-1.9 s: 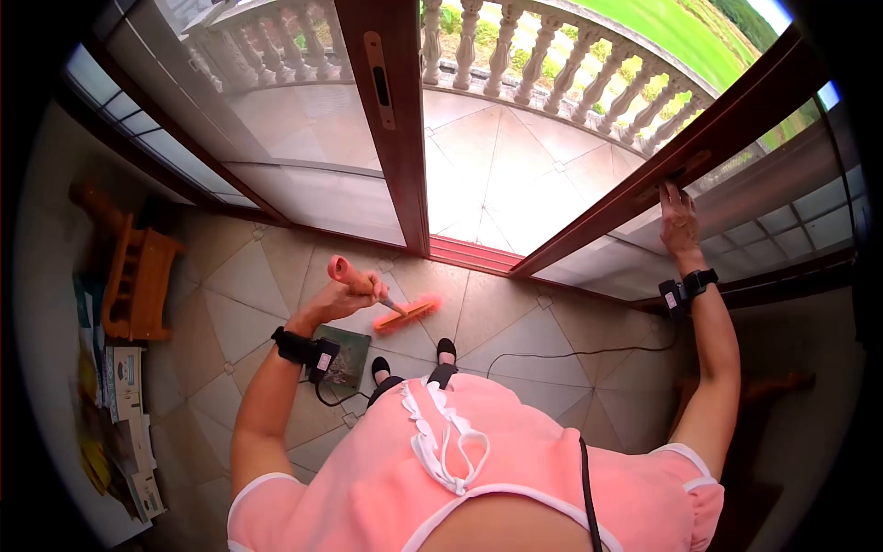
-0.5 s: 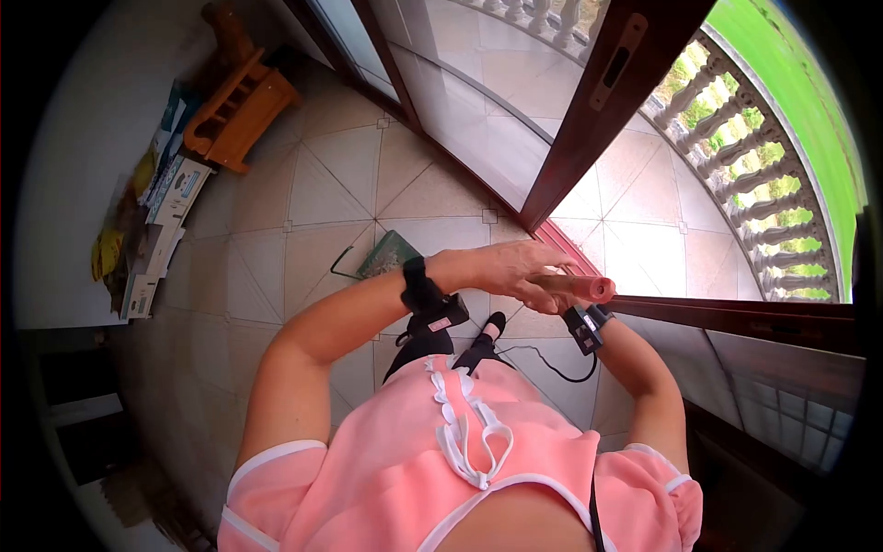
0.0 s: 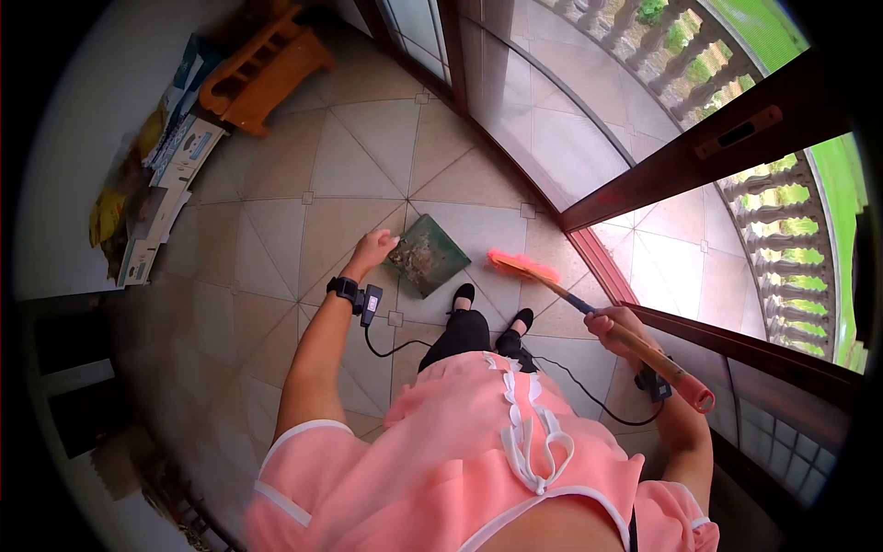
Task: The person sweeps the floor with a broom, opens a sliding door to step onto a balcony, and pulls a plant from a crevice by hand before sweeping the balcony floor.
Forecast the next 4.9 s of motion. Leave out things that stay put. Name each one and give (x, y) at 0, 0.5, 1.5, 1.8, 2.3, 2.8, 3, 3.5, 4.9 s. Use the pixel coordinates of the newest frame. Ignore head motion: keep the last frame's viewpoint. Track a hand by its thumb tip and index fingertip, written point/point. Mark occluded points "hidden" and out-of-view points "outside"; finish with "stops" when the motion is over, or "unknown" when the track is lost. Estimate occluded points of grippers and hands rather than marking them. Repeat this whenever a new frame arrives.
orange broom with pink bristles: (579, 305) (632, 317) (751, 195) (743, 164) (750, 128) (749, 106) (741, 90) (720, 58) outside
green long-handled dustpan: (426, 255) (432, 248) (533, 271) (565, 268) (635, 250) (662, 224) (665, 213) (670, 194) (676, 101)
left hand: (397, 240)/(389, 233) (406, 255)/(402, 250) (451, 278)/(451, 290) (509, 283)/(504, 298) (638, 280)/(632, 296) (674, 249)/(670, 265) (680, 237)/(681, 250) (698, 222)/(697, 235) (696, 112)/(696, 119)
right hand: (596, 313)/(596, 316) (652, 332)/(648, 336) (753, 179)/(750, 182) (745, 153)/(745, 156) (756, 127)/(757, 128) (756, 108)/(758, 109) (747, 89)/(749, 90) (725, 56)/(727, 57) outside

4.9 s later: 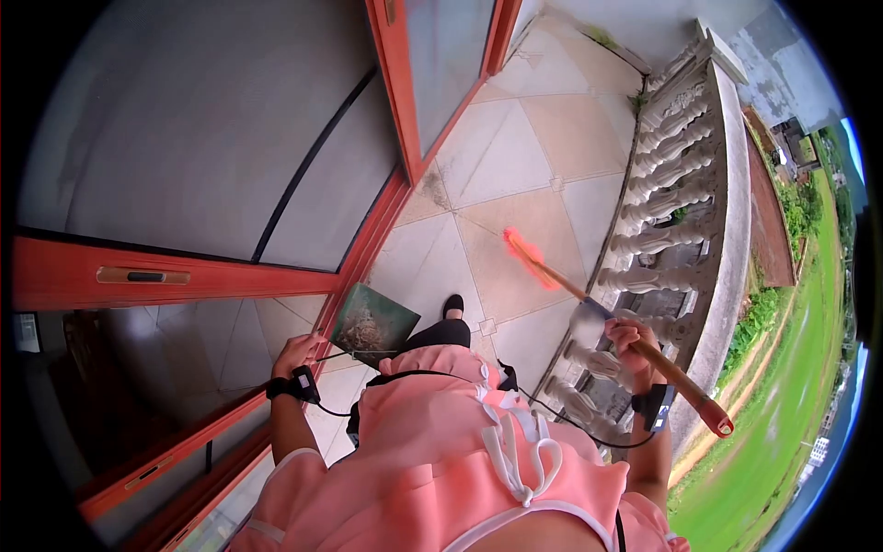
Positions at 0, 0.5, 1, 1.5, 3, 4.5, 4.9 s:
orange broom with pink bristles: (597, 309) (637, 244) (665, 190) (666, 132) (658, 15) outside outside
green long-handled dustpan: (371, 326) (416, 261) (444, 252) (461, 244) (546, 71) stops
left hand: (316, 334)/(324, 342) (398, 262)/(402, 273) (439, 236)/(442, 244) (459, 223)/(463, 231) (561, 26)/(560, 33) outside outside
right hand: (626, 317)/(620, 319) (661, 252)/(657, 254) (686, 197)/(682, 199) (682, 135)/(680, 138) (661, 17)/(663, 18) outside outside

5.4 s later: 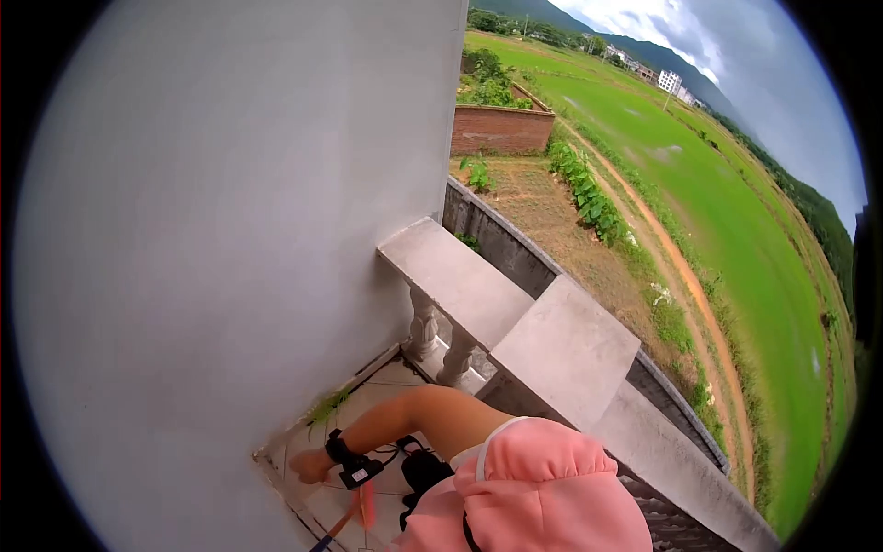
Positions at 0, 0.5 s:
orange broom with pink bristles: outside (274, 547)

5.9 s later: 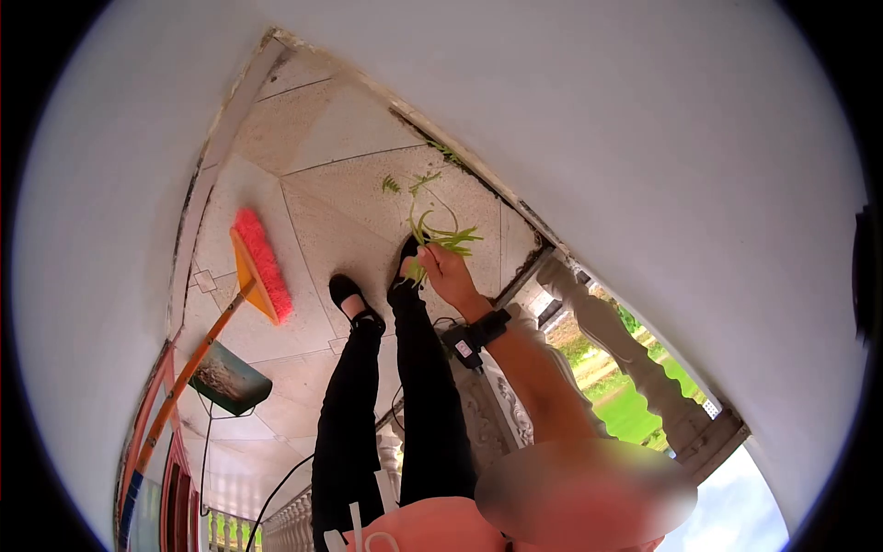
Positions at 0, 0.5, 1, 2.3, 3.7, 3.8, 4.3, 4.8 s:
orange broom with pink bristles: hidden (125, 526) hidden hidden (383, 551) (385, 547) (376, 522) outside
green long-handled dustpan: (229, 379) (229, 379) (229, 379) (229, 379) (222, 394) stops
green fern-like plant: hidden (460, 282) (440, 317) (262, 382) stops

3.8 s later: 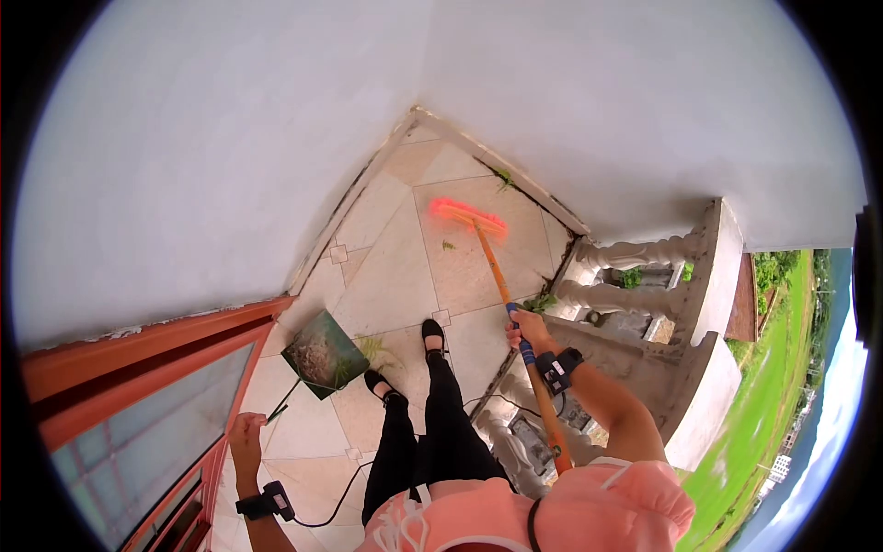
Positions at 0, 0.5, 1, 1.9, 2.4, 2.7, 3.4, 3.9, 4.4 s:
orange broom with pink bristles: (521, 334) (513, 294) (496, 391) (387, 220) (420, 382) (409, 319) (417, 382) (397, 387) (391, 415)
left hand: (257, 419)/(260, 420) (259, 425)/(263, 425) (254, 435)/(256, 435) (272, 467)/(274, 467) (259, 450)/(260, 446) (267, 445)/(267, 441) (269, 445)/(268, 440) (275, 426)/(265, 412) (275, 422)/(274, 426)
right hand: (512, 310)/(511, 313) (506, 282)/(509, 288) (499, 389)/(494, 389) (378, 222)/(382, 225) (424, 388)/(422, 388) (408, 322)/(406, 324) (420, 391)/(419, 390) (401, 400)/(401, 388) (397, 426)/(395, 410)

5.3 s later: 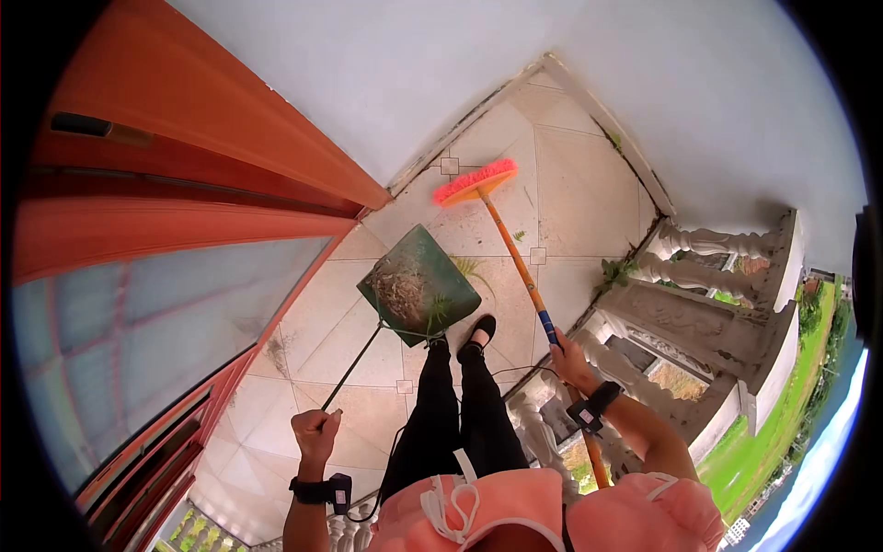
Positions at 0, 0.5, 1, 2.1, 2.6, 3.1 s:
orange broom with pink bristles: (550, 331) (566, 377) (596, 272) (629, 304) (529, 447) (512, 439)
green long-handled dustpan: (417, 287) (429, 266) (419, 292) (443, 274) (442, 298) (409, 323)
left hand: (338, 412)/(330, 430) (349, 405)/(342, 422) (357, 395)/(349, 421) (402, 377)/(398, 402) (381, 391)/(361, 411) (342, 422)/(321, 435)
right hand: (555, 346)/(554, 329) (570, 389)/(567, 373) (592, 280)/(589, 277) (627, 305)/(624, 303) (526, 457)/(525, 448) (507, 444)/(507, 438)

